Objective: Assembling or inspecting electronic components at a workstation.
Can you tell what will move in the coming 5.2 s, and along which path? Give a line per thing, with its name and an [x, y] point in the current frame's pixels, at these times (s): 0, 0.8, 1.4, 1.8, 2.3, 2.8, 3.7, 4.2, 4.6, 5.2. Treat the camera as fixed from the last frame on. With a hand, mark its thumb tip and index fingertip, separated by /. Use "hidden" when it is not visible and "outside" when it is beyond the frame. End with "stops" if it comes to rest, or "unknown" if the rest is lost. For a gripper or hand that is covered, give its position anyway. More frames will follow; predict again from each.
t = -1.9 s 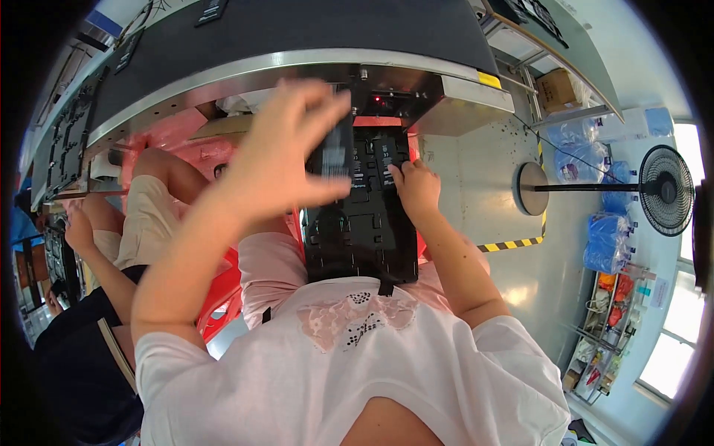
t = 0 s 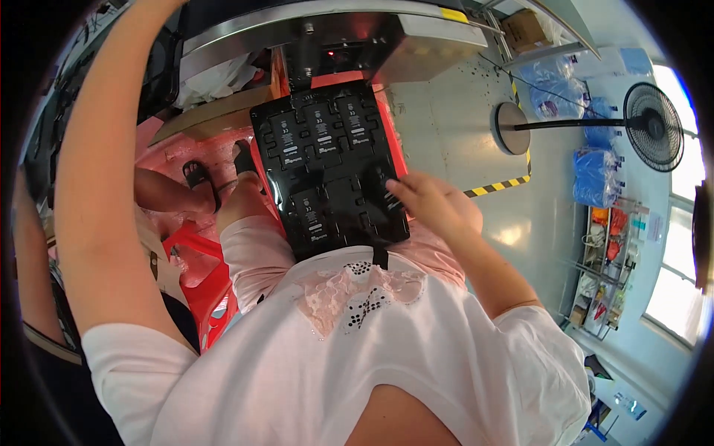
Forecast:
black plastic tray: [139, 72] [139, 72] [258, 18] [208, 202] [311, 205] [329, 169] stops
black phone battery: hidden [67, 94] [67, 94] [67, 94] [67, 94] [67, 94] outside [325, 128] stops
black phone battery: hidden hidden hidden hidden hidden hidden outside outside [290, 159] [289, 139]
left hand: outside [347, 225]/[344, 193] [148, 78]/[182, 61] [139, 202]/[160, 179] [230, 163]/[232, 170] [268, 149]/[264, 161] outside [313, 13]/outside [302, 186]/[291, 126] [306, 162]/[301, 130]
right hand: [387, 184]/[390, 195] [372, 227]/[370, 200] [377, 227]/[376, 205] [368, 220]/[364, 206] [363, 175]/[360, 180] [380, 150]/[386, 152] outside [327, 142]/[344, 147] [336, 174]/[329, 145] outside

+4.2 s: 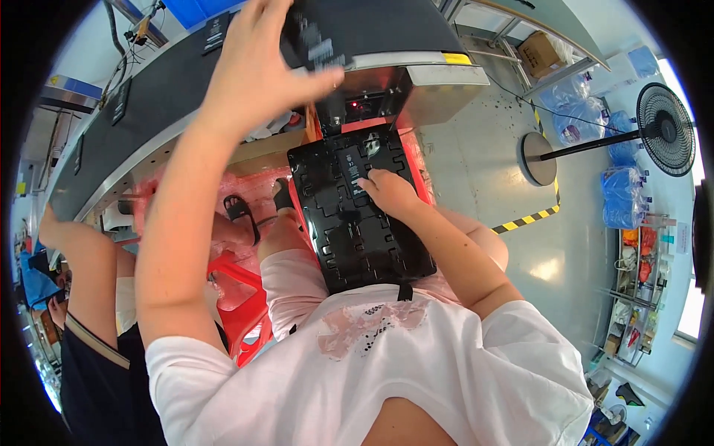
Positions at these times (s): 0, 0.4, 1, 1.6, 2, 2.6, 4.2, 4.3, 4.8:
black phone battery: [315, 42] [323, 198] [322, 179] stops
black phone battery: [215, 33] [215, 33] outside [368, 100] [387, 165] stops
black phone battery: [121, 100] [121, 100] [121, 100] [253, 18] [307, 2] [343, 255] [345, 249] [345, 249] hidden
black phone battery: [79, 154] [79, 154] [79, 154] [79, 154] [79, 154] [79, 154] [412, 219] [404, 236] [396, 230]
black phone battery: hidden hidden hidden [86, 140] [86, 140] [86, 140] [286, 4] [297, 12] [371, 254]
left hand: [333, 70]/outside [334, 223]/[323, 168] [337, 201]/[333, 172] [267, 36]/outside [312, 20]/outside [348, 274]/[343, 229] [275, 26]/outside [294, 34]/outside [374, 279]/[387, 226]
right hand: [357, 183]/[373, 187] [366, 212]/[359, 185] outside [385, 105]/[405, 117] [390, 179]/[405, 177] [402, 190]/[385, 171] [423, 196]/[421, 204] [413, 229]/[417, 240] [407, 264]/[409, 243]

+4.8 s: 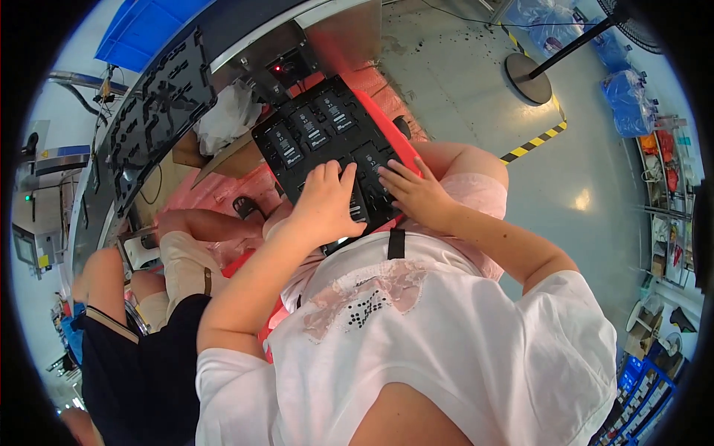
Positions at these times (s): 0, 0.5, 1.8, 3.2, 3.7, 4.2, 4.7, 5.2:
black plastic tray: [160, 115] [160, 115] [312, 207] [337, 163] stops
black phone battery: hidden [103, 159] [103, 159] outside [293, 108] [311, 128] stops
black phone battery: hidden [87, 206] [87, 206] [180, 34] [205, 24] [280, 153] [285, 147] [285, 147]
black phone battery: hidden hidden [91, 185] [91, 185] [91, 185] [91, 185] [91, 185] outside
left hand: [355, 223]/[350, 166] [365, 205]/[345, 175] [245, 210]/[251, 212] [207, 33]/[181, 15] [227, 25]/[188, 6] [302, 173]/[268, 136] [310, 164]/[290, 140] [301, 156]/[282, 122]
right hand: [393, 202]/[390, 180] [363, 164]/[340, 136] [338, 161]/[341, 138] outside [305, 110]/[328, 118] [328, 162]/[320, 136] [226, 5]/outside outside

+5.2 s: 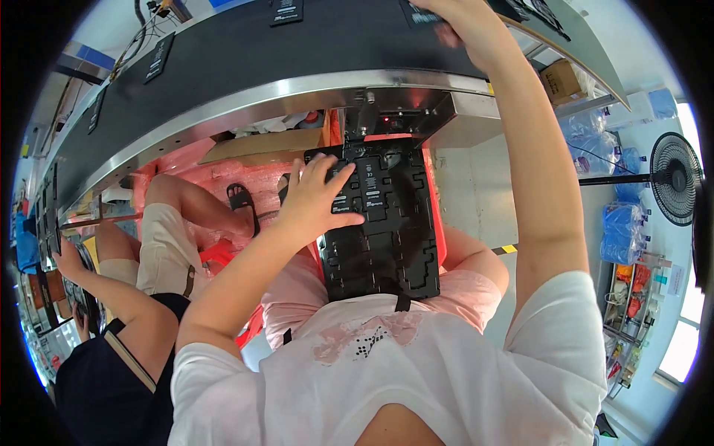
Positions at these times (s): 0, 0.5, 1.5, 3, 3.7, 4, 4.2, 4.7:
black phone battery: [422, 13] [406, 179] [409, 184] stops
black phone battery: [287, 10] [308, 111] [346, 260] [348, 263] [348, 263] [348, 263] hidden hidden
black phone battery: [158, 57] [158, 57] hidden [411, 254] [417, 258] [417, 258] [417, 258] hidden
black phone battery: [96, 109] [96, 109] [96, 109] [514, 261] [395, 287] [407, 326] [407, 326] hidden
black plastic tray: [48, 217] [48, 217] [48, 217] [48, 217] [48, 217] [309, 58] [267, 150] [337, 239]
left hand: [360, 214]/[356, 166] [372, 21]/outside [358, 282]/[355, 248] [411, 198]/[439, 129] [390, 272]/[386, 235] [344, 223]/[334, 189] [177, 211]/[200, 181] [266, 215]/[275, 215]
right hand: [423, 11]/[432, 21] [406, 181]/[419, 191] [403, 226]/[397, 196] [411, 272]/[428, 249] [426, 165]/[438, 118] [389, 134]/[372, 102] [324, 326]/[297, 295] [381, 228]/[398, 206]

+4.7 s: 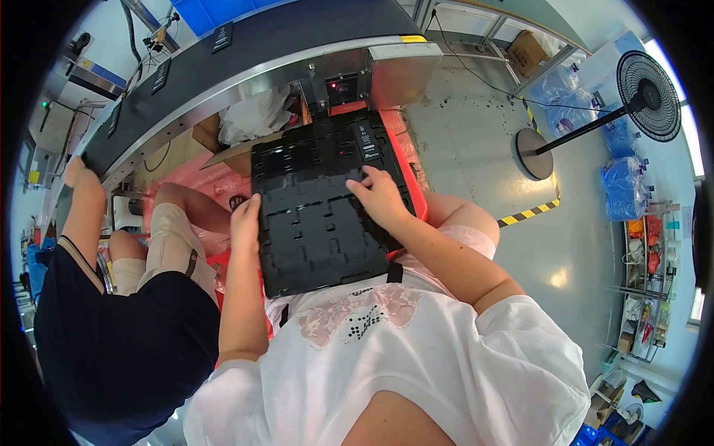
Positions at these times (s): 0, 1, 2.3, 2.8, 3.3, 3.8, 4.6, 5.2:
black plastic tray: [320, 210] [354, 187] stops
black phone battery: [222, 37] [222, 37] [342, 146] stops
black phone battery: [161, 78] [161, 78] [315, 165] [314, 160] [312, 154] stops
black phone battery: [115, 119] [115, 119] [115, 119] [115, 119] [329, 17] [372, 144] [369, 139] [369, 139]
black phone battery: hidden [111, 104] [111, 104] [111, 104] [220, 35] [260, 41] [331, 223] [329, 220]
black phone battery: hidden hidden [109, 118] [109, 118] [109, 118] [109, 118] [228, 41] [313, 18]
left hand: [255, 195]/[264, 197] [273, 101]/[273, 105] [325, 184]/[317, 149] [317, 159]/[312, 137] [230, 51]/[230, 17] [276, 66]/[261, 23] [347, 247]/[336, 214] [230, 75]/[231, 49]
right hand: [351, 184]/[366, 166] [333, 18]/[363, 30] [356, 179]/[347, 164] [310, 14]/[326, 16] [319, 23]/[348, 29] [379, 147]/[394, 152] [375, 166]/[373, 148] [296, 7]/[319, 4]

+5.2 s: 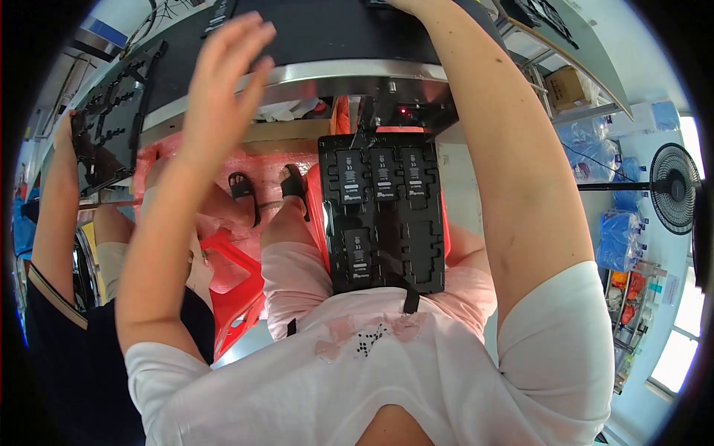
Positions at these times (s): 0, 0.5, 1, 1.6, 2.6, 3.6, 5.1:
black phone battery: [379, 2] [423, 197] [413, 241] [408, 231] hidden hidden hidden
black phone battery: [220, 16] [317, 105] [417, 222] [389, 257] hidden hidden hidden
black plastic tray: [112, 123] [112, 123] [112, 123] [112, 123] [330, 255] [380, 228] [376, 228]
black phone battery: hidden hidden hidden hidden [200, 21] [200, 21] [416, 139]
black phone battery: hidden hidden hidden hidden [161, 318] [161, 318] outside
left hand: [271, 62]/[283, 26] [297, 12]/outside [414, 239]/[418, 166] [393, 270]/[391, 228] [243, 202]/[255, 203] [320, 177]/[322, 179] [391, 15]/outside
right hand: outside [434, 196]/[457, 207] [421, 251]/[431, 255] [407, 276]/[411, 248] [421, 240]/[400, 228] [426, 204]/[428, 199] [433, 138]/[453, 162]

